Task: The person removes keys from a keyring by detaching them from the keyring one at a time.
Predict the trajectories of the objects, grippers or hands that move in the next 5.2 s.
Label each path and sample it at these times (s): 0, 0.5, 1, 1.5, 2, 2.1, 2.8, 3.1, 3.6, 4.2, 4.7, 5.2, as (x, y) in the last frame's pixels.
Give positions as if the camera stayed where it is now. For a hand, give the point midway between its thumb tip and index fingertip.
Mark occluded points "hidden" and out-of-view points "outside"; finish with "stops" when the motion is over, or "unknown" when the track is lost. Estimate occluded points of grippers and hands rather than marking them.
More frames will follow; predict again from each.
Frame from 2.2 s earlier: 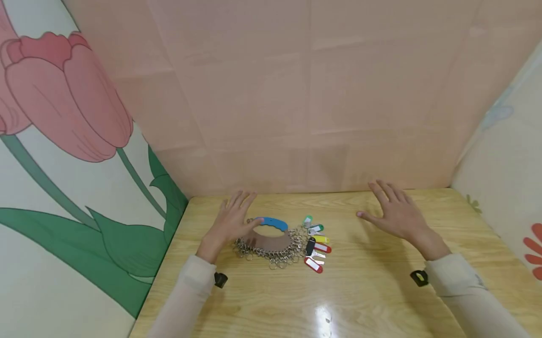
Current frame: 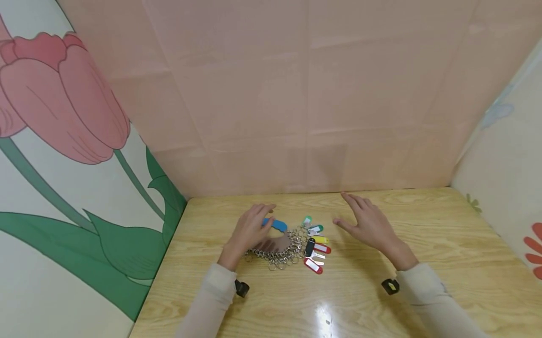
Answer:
left hand: (286, 212) (289, 214) (294, 217) (298, 218) (302, 221) (302, 222) (307, 224) (308, 225) (309, 229) stops
right hand: (349, 207) (344, 209) (340, 212) (336, 214) (330, 219) (328, 219) (317, 222) (316, 222) (315, 224) (316, 228) stops

